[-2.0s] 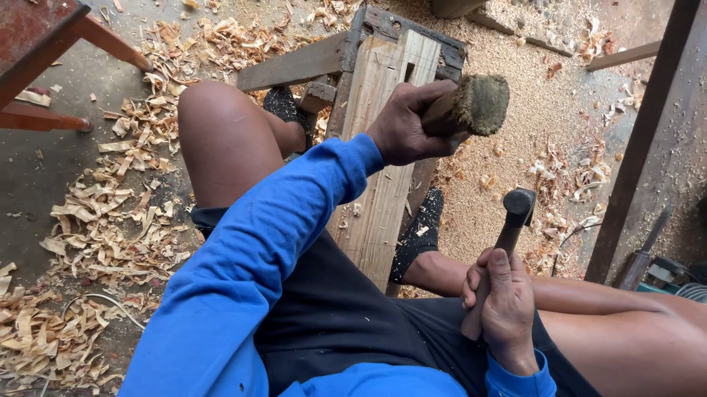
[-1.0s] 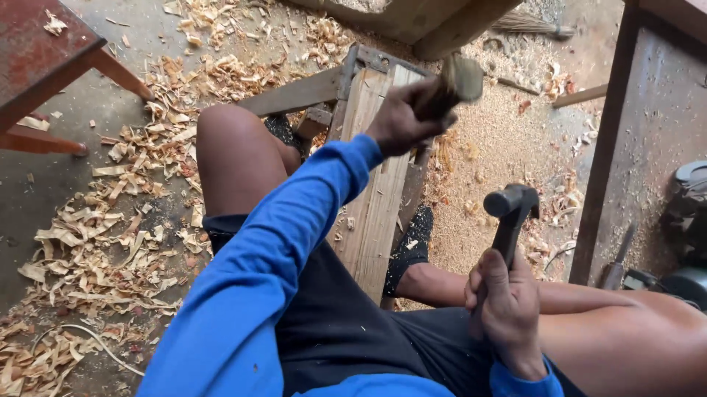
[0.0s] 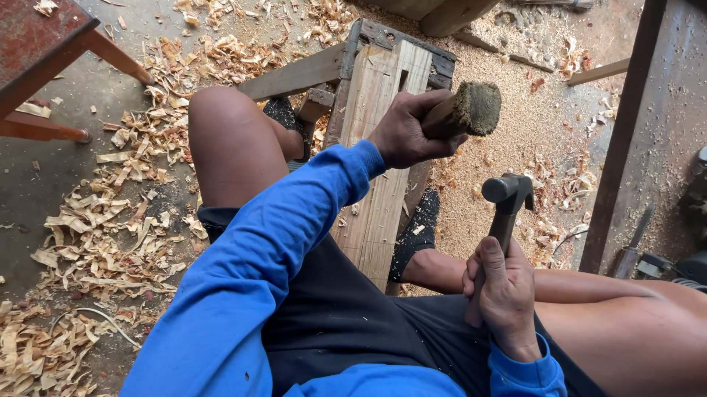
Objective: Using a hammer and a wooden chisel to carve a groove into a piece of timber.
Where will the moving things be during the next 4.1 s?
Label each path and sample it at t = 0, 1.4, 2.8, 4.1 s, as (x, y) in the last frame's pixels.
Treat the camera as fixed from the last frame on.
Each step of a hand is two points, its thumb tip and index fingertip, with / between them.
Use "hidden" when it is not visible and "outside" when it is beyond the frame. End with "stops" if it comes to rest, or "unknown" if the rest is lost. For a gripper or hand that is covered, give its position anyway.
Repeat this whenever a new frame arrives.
wooden-handled chisel: (453, 115) (433, 127) (450, 35) (447, 48)
claw hammer: (498, 237) (562, 177) (442, 278) (453, 272)
left hand: (464, 141)/(462, 119) (447, 145)/(452, 115) (478, 50)/(453, 41) (476, 62)/(450, 60)
right hand: (492, 240)/(479, 254) (538, 185)/(530, 195) (442, 300)/(422, 307) (457, 287)/(434, 296)

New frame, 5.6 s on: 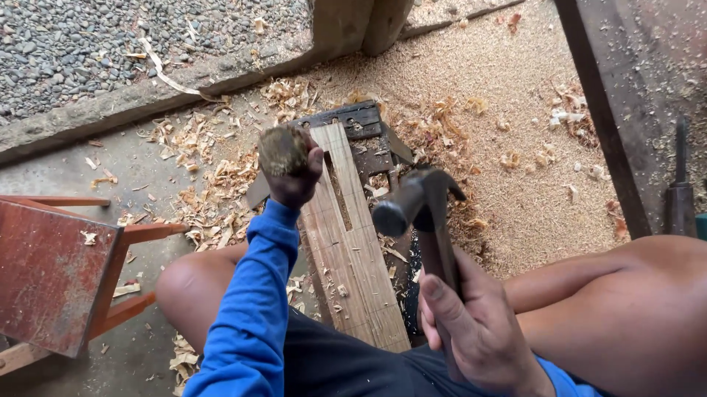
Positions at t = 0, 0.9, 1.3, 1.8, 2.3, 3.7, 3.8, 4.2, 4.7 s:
wooden-handled chisel: (288, 161) (307, 148) (276, 105) (287, 173) (281, 170) (325, 159) (329, 159) (323, 158) (303, 96)
claw hammer: (437, 262) (669, 73) (421, 238) (454, 290) (448, 285) (443, 275) (438, 269) (590, 178) (437, 283)
left hand: (319, 150)/(311, 145) (328, 150)/(325, 132) (299, 108)/(307, 115) (315, 166)/(309, 167) (314, 161)/(309, 163) (347, 163)/(340, 145) (352, 164)/(340, 146) (344, 168)/(336, 149) (330, 119)/(328, 108)
right hand: (431, 284)/(418, 281) (396, 177)/(406, 152) (407, 251)/(408, 258) (447, 298)/(438, 300) (440, 295)/(430, 303) (430, 283)/(429, 290) (427, 279)/(427, 283) (436, 207)/(425, 183) (428, 293)/(425, 299)

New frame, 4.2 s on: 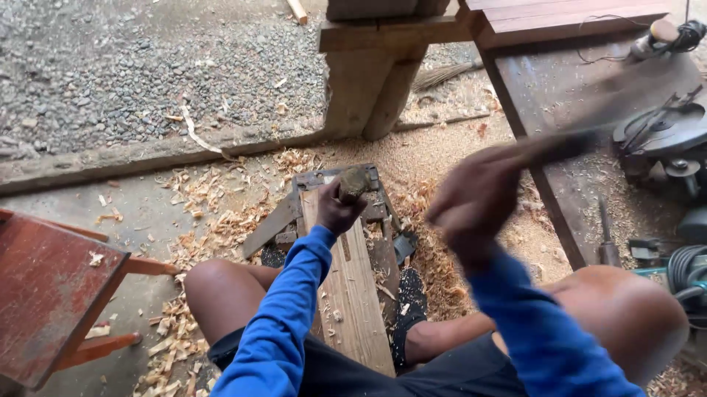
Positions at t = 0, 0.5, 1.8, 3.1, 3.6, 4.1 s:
wooden-handled chisel: (349, 189) (340, 142) (319, 203) (349, 212) (324, 186) (324, 220)
claw hammer: (541, 151) (440, 293) (442, 304) (377, 207) (449, 323) (447, 313)
left hand: (365, 197)/(360, 183) (357, 160)/(356, 154) (344, 201)/(340, 199) (367, 216)/(362, 195) (351, 190)/(342, 171) (351, 218)/(345, 220)
right hand: (459, 168)/(446, 170) (433, 300)/(429, 311) (435, 306)/(430, 325) (392, 236)/(403, 225) (443, 328)/(437, 346) (441, 317)/(433, 334)

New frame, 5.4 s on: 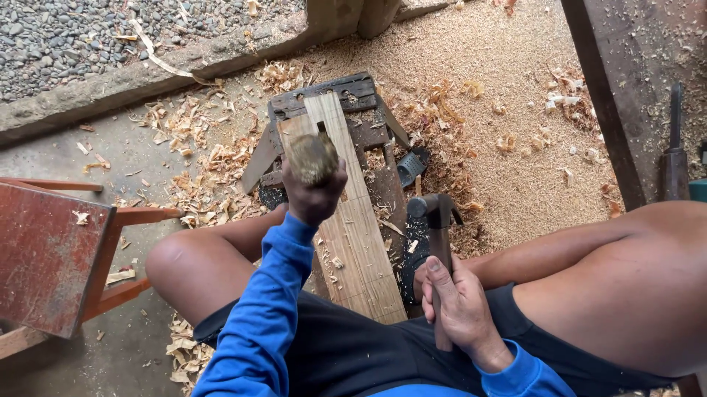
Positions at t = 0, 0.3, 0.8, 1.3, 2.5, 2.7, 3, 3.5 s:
wooden-handled chisel: (314, 165) (333, 183) (336, 168) (305, 100) (308, 178) (313, 162) (326, 182) (327, 174)
claw hammer: (440, 259) (437, 260) outside (449, 278) (442, 273) (440, 274) (439, 270) (703, 186)
left hand: (343, 164)/(325, 150) (360, 187)/(346, 170) (359, 178)/(350, 153) (328, 101)/(319, 90) (337, 174)/(332, 172) (341, 165)/(335, 163) (353, 190)/(343, 177) (346, 184)/(340, 164)
right hand: (434, 258)/(425, 278) (431, 262)/(426, 283) outside (438, 280)/(435, 295) (436, 277)/(423, 291) (433, 280)/(420, 292) (432, 273)/(423, 291) (568, 197)/(550, 192)

